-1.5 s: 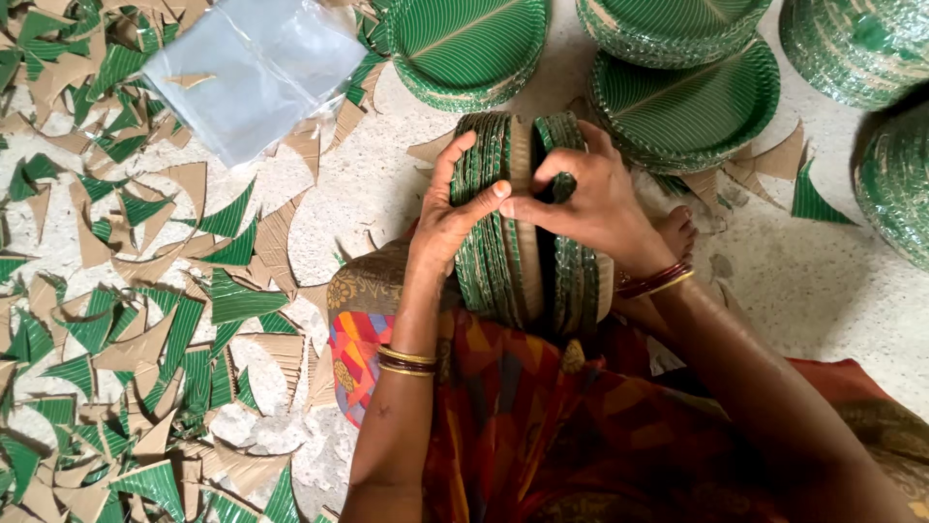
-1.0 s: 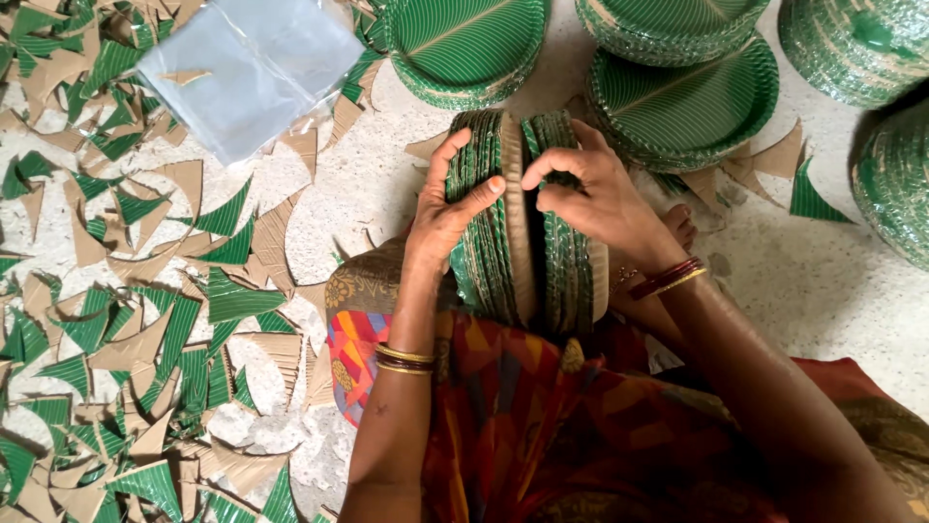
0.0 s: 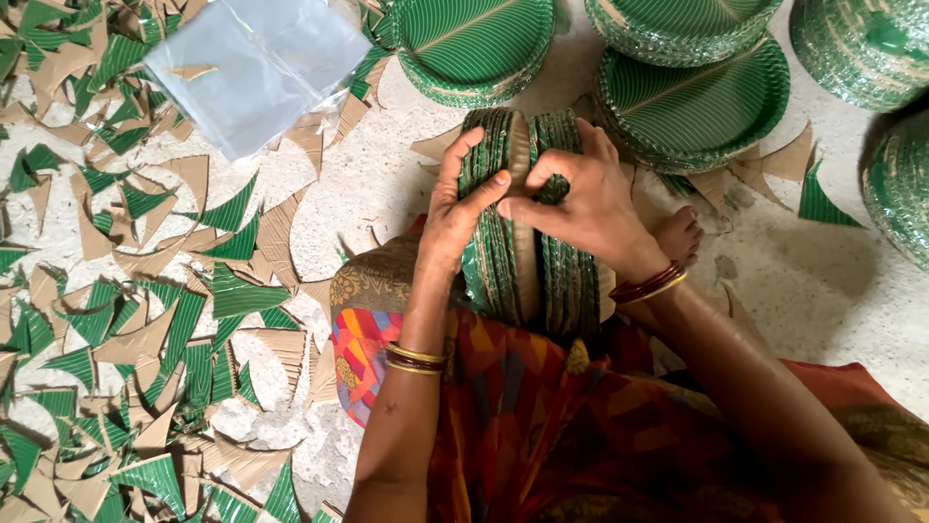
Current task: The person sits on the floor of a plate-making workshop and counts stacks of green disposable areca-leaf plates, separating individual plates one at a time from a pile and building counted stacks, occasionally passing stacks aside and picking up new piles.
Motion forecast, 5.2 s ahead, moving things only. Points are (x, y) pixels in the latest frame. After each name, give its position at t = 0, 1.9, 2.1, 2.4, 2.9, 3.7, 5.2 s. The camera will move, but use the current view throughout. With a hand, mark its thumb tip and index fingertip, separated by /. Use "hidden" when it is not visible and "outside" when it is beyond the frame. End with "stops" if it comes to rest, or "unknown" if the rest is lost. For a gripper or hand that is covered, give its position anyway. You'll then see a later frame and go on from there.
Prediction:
small stack of green plates: (569, 221) outside (471, 19) stops
stack of green leaf-pattern plates: (498, 218) hidden (451, 145) (617, 139) (627, 165) (624, 169) (625, 181)
right hand: (511, 213)/(536, 190) outside (620, 37)/(628, 18) (665, 122)/(648, 118) (695, 145)/(670, 144) (665, 125)/(663, 119) (674, 131)/(671, 102)

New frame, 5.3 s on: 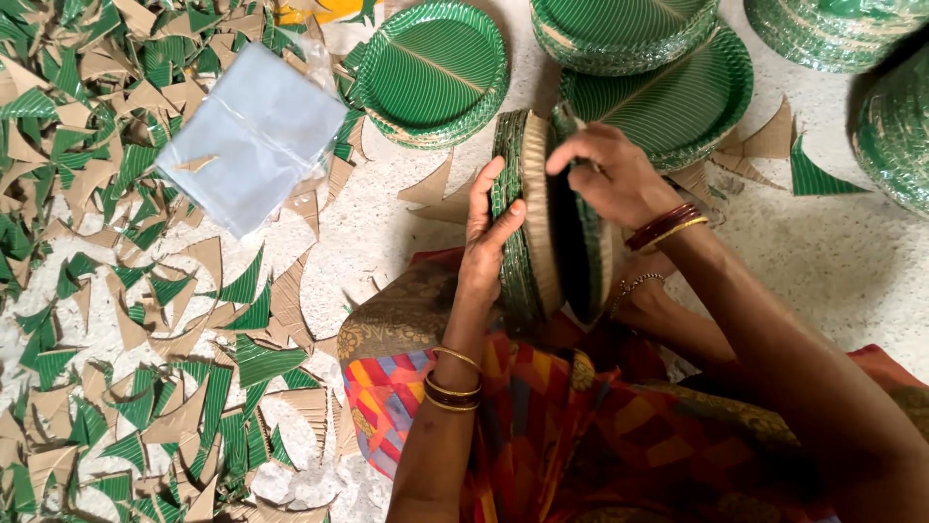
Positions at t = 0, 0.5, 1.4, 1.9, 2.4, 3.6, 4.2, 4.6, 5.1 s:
left hand: (523, 206)/(500, 159) (524, 214)/(503, 155) (526, 209)/(498, 155) (516, 212)/(494, 159) (519, 210)/(497, 157) (513, 204)/(493, 154) (502, 199)/(482, 153) (500, 197)/(481, 153) (495, 192)/(482, 152)
right hand: (577, 172)/(560, 158) (535, 179)/(551, 173) (548, 178)/(543, 175) (551, 168)/(549, 171) (533, 191)/(561, 184) (537, 193)/(554, 179) (542, 184)/(544, 175) (564, 178)/(579, 174) (521, 212)/(544, 180)

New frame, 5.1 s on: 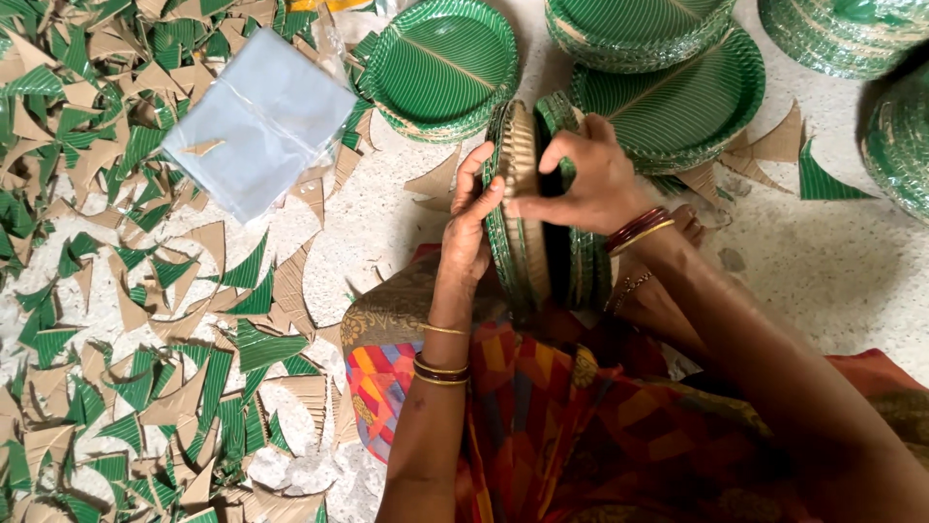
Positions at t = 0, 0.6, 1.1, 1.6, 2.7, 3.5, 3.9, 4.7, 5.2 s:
stack of green leaf-pattern plates: (549, 206) (544, 208) (546, 203) (544, 204) (549, 202) (549, 206) (554, 205) (624, 178) (575, 167)
left hand: (502, 183)/(489, 144) (503, 185)/(483, 142) (500, 179)/(483, 141) (504, 182)/(489, 143) (519, 194)/(498, 149) (517, 195)/(496, 151) (511, 192)/(492, 150) (530, 220)/(526, 208) (525, 274)/(523, 240)
right hand: (526, 205)/(550, 174) (525, 197)/(534, 179) (558, 188)/(550, 167) (517, 208)/(542, 187) (548, 196)/(540, 161) (533, 209)/(534, 182) (548, 200)/(547, 160) (713, 163)/(734, 124) (760, 148)/(763, 120)

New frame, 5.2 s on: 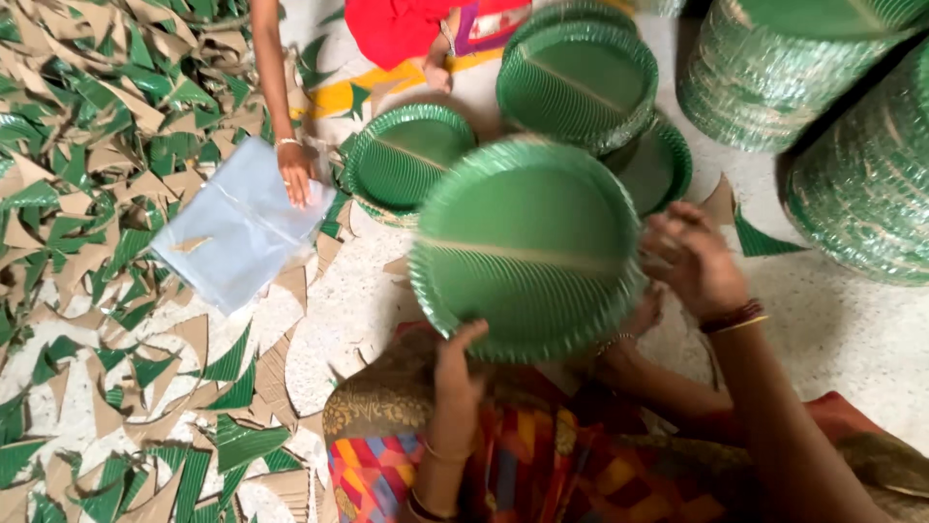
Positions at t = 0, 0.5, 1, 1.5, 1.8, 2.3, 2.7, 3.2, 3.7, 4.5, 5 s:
stack of green leaf-pattern plates: (525, 250) (449, 166) (467, 181) (453, 218) (470, 261) (454, 235) (333, 88) (389, 81) (413, 72) stops
tall stack of green plates: (897, 145) (897, 145) (897, 145) (897, 145) (897, 145) (897, 145) (897, 145) (897, 145) (897, 145) outside outside
left hand: (491, 353)/(486, 319) (470, 240)/(469, 232) (472, 248)/(472, 240) (474, 274)/(476, 267) (478, 294)/(488, 292) (468, 323)/(453, 311) (357, 155)/(354, 148) (362, 114)/(374, 118) (393, 163)/(382, 157) outside outside/(900, 150)
right hand: (676, 231)/(676, 206) (522, 297)/(519, 288) (527, 340)/(535, 343) (496, 306)/(498, 320) (512, 344)/(515, 359) (643, 398)/(666, 385) (665, 411)/(671, 396) unknown

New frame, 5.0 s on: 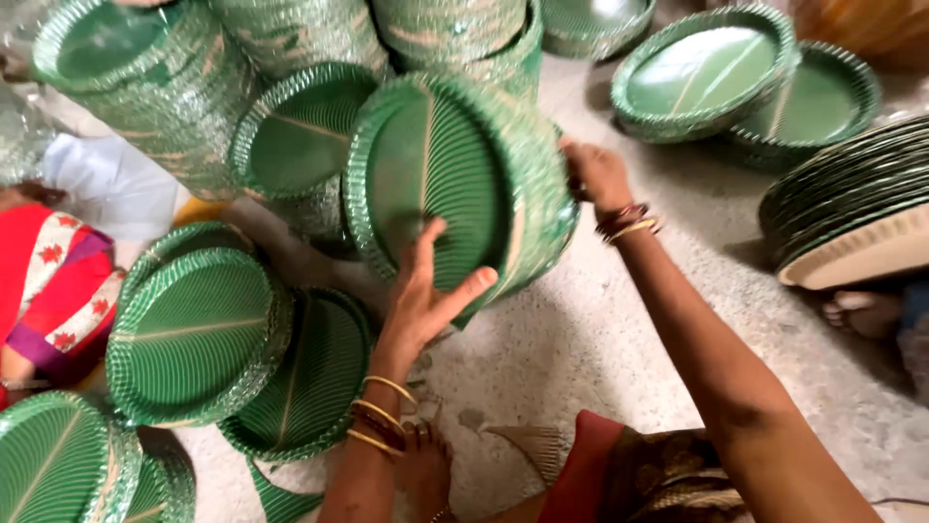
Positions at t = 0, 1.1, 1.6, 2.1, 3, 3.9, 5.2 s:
tall stack of green plates: (462, 192) outside outside outside outside stops
left hand: (492, 282)/(452, 231) outside outside outside/(201, 517) outside/(228, 515) outside outside
right hand: (569, 139)/(572, 170) outside/(211, 497) outside (269, 499)/(280, 464) (295, 519)/(272, 464) outside/(268, 511) outside

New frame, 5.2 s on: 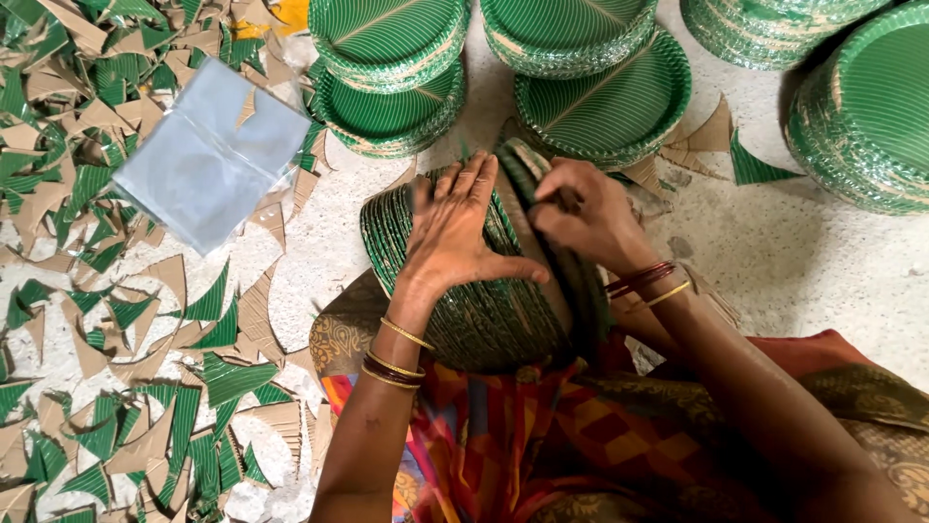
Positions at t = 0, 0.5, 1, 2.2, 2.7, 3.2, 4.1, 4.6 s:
left hand: (539, 289)/(483, 156) (537, 290)/(481, 155) (537, 288)/(479, 157) (532, 287)/(500, 170) (530, 289)/(498, 168) (532, 285)/(513, 172) stops
right hand: (540, 211)/(547, 197) (519, 216)/(529, 198) (521, 214)/(517, 203) (546, 224)/(566, 168) (542, 235)/(549, 161) (557, 204)/(546, 165) (562, 202)/(557, 162) (565, 202)/(552, 171)

